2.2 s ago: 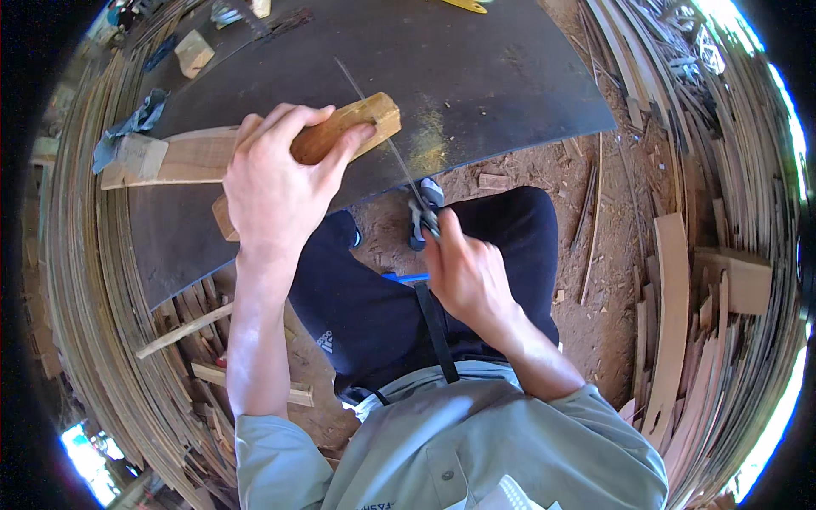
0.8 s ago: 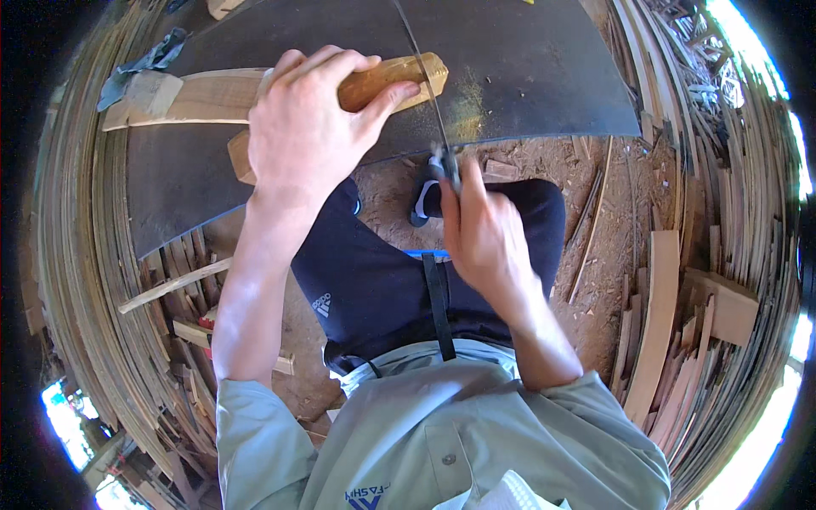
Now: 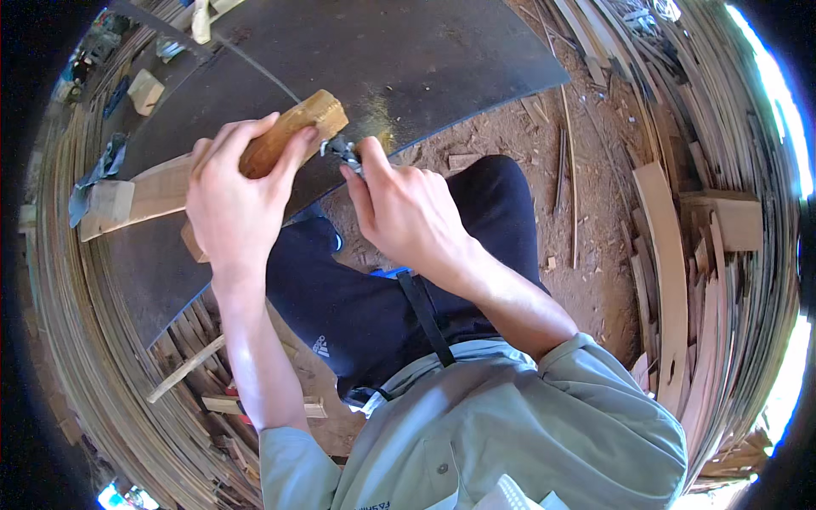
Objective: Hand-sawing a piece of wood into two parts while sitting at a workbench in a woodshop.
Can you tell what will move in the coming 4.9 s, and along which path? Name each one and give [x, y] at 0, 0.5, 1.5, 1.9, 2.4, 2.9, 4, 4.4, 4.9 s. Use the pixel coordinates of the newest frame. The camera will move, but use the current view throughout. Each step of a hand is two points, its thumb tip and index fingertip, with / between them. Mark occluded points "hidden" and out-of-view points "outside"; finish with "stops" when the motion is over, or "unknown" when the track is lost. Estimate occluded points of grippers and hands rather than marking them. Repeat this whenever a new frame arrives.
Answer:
thin-bladed hand saw: [319, 127] [318, 132] [313, 137] [313, 137] [504, 228] [336, 106] [460, 231] [370, 137] [328, 132]
right hand: [350, 174]/[375, 167] [351, 182]/[371, 175] [352, 191]/[368, 179] [353, 188]/[369, 178] [486, 274]/[490, 264] [353, 160]/[372, 153] [465, 271]/[474, 261] [391, 191]/[410, 180] [354, 179]/[370, 167]

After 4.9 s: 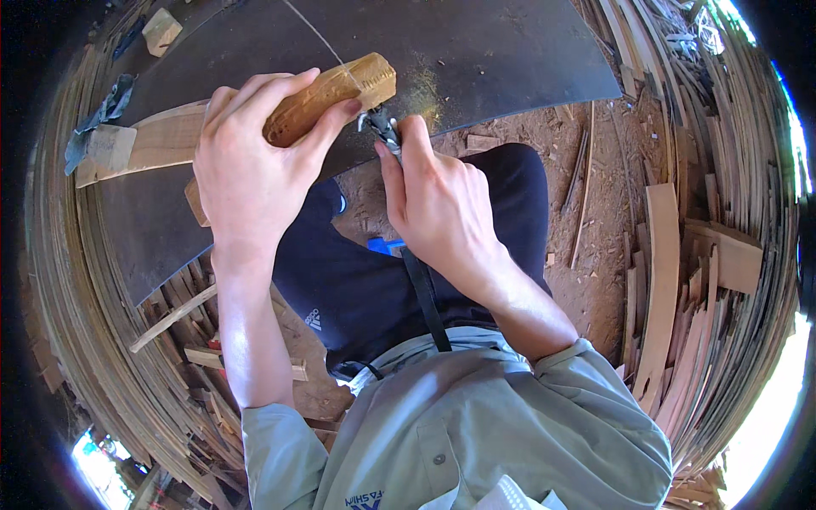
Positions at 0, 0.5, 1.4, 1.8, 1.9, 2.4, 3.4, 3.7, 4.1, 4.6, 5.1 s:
curved golden-brown wooden block: [300, 115] [294, 117] [301, 113] [293, 106] [294, 103] [299, 111] [299, 117] [302, 110] [312, 103] [303, 110] [303, 114]
thin-bladed hand saw: [362, 98] [358, 98] [368, 107] [463, 217] [487, 224] [376, 88] [374, 83] [414, 141] [442, 181] [394, 96] [369, 95]
right hand: [383, 154]/[403, 144] [384, 161]/[406, 149] [385, 160]/[406, 154] [468, 265]/[480, 260] [481, 273]/[491, 269] [392, 150]/[418, 145] [388, 143]/[414, 143] [422, 204]/[437, 192] [452, 239]/[465, 235] [409, 159]/[430, 149] [391, 150]/[417, 146]

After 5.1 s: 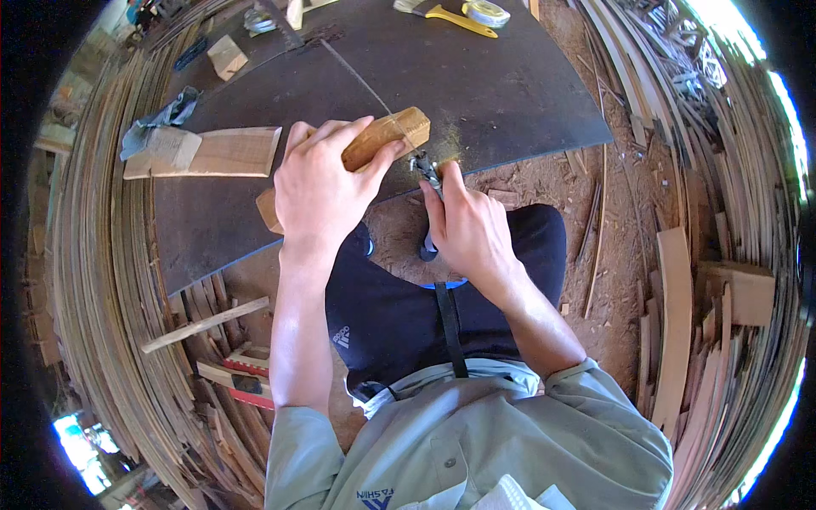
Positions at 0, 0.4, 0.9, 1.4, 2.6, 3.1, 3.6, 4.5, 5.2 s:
thin-bladed hand saw: [408, 143] [401, 146] [427, 193] [443, 166] [522, 236] [445, 140] [408, 157] [399, 149] [391, 148]
right hand: [423, 188]/[444, 186] [420, 194]/[439, 190] [442, 244]/[458, 239] [451, 221]/[468, 214] [513, 284]/[522, 280] [443, 191]/[457, 182] [421, 204]/[440, 203] [412, 193]/[431, 187] [409, 197]/[427, 190]

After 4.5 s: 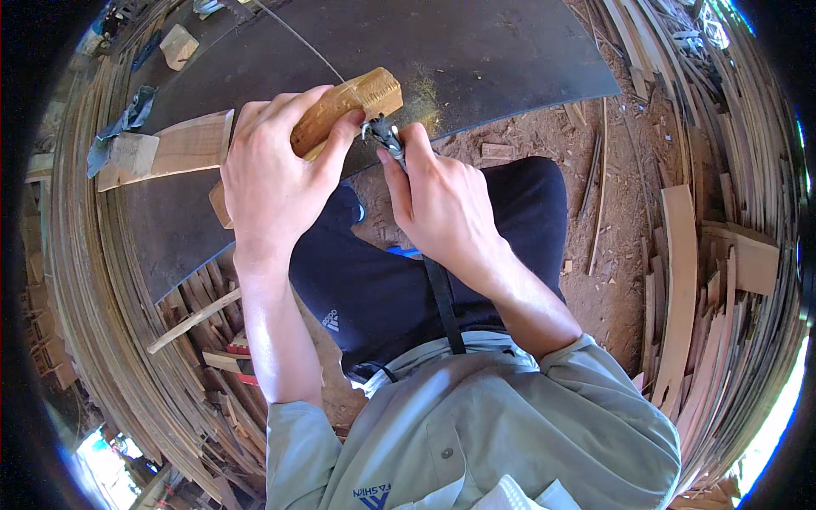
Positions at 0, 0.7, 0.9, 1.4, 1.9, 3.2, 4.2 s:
curved golden-brown wooden block: [314, 129] [312, 129] [311, 129] [311, 129] [313, 129] [326, 119] [334, 101]
thin-bladed hand saw: [365, 112] [355, 112] [355, 109] [357, 108] [410, 167] [444, 182] [521, 173]
left hand: [358, 116]/[325, 94] [353, 121]/[323, 93] [351, 122]/[323, 95] [353, 121]/[324, 95] [356, 118]/[325, 95] [361, 110]/[326, 92] [390, 77]/[348, 79]
right hand: [385, 161]/[408, 153] [382, 167]/[403, 157] [380, 164]/[402, 154] [381, 163]/[402, 155] [427, 223]/[443, 217] [454, 238]/[468, 228] [503, 240]/[511, 245]

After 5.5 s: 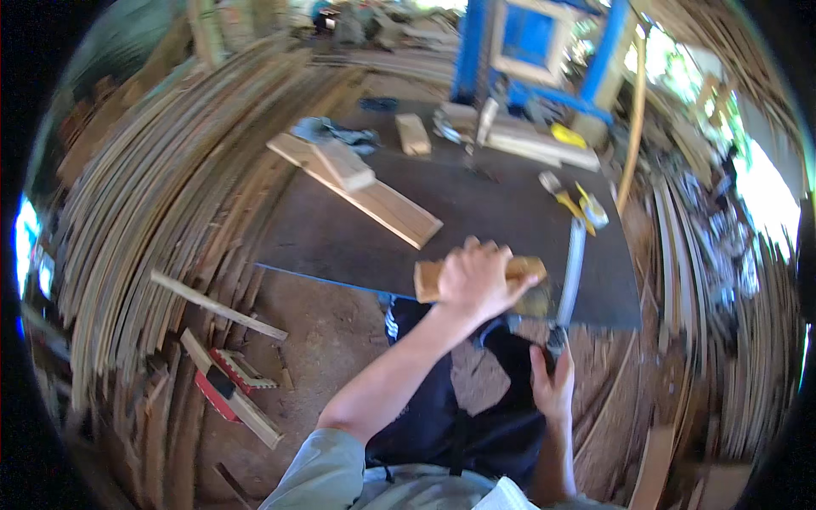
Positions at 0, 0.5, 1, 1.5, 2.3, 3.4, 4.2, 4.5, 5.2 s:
thin-bladed hand saw: [565, 312] [531, 307] [513, 298] [506, 283] [506, 287] [509, 288] [529, 301] [518, 280] [539, 360]
left hand: [533, 278]/[500, 263] [518, 279]/[501, 246] [513, 278]/[501, 254] [512, 281]/[498, 254] [513, 282]/[499, 256] [510, 282]/[502, 255] [504, 285]/[494, 251] [502, 284]/[493, 255] [506, 286]/[492, 257]
right hand: [534, 348]/[542, 339] [521, 343]/[531, 342] [505, 331]/[517, 334] [502, 321]/[514, 323] [502, 326]/[514, 326] [505, 321]/[516, 323] [517, 335]/[526, 335] [509, 313]/[519, 317] [525, 388]/[532, 387]

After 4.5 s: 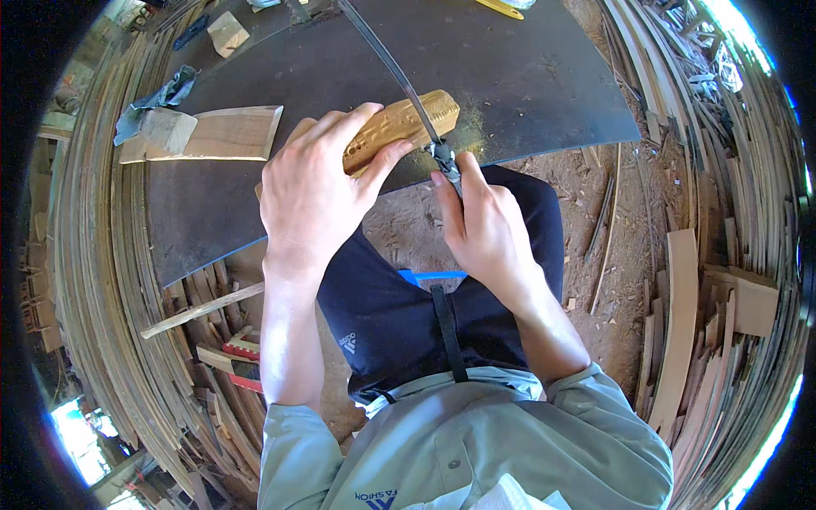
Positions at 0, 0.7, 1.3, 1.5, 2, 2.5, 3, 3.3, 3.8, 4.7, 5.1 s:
thin-bladed hand saw: [430, 127] [511, 223] [428, 127] [417, 134] [412, 139] [430, 158] [506, 215] [434, 137] [432, 131] [427, 119] [431, 127]
right hand: [435, 181]/[454, 178] [504, 266]/[513, 261] [438, 179]/[458, 176] [435, 187]/[456, 184] [432, 187]/[452, 185] [445, 209]/[462, 204] [500, 258]/[510, 250] [440, 191]/[460, 186] [437, 182]/[458, 179] [434, 175]/[455, 172] [437, 181]/[456, 179]

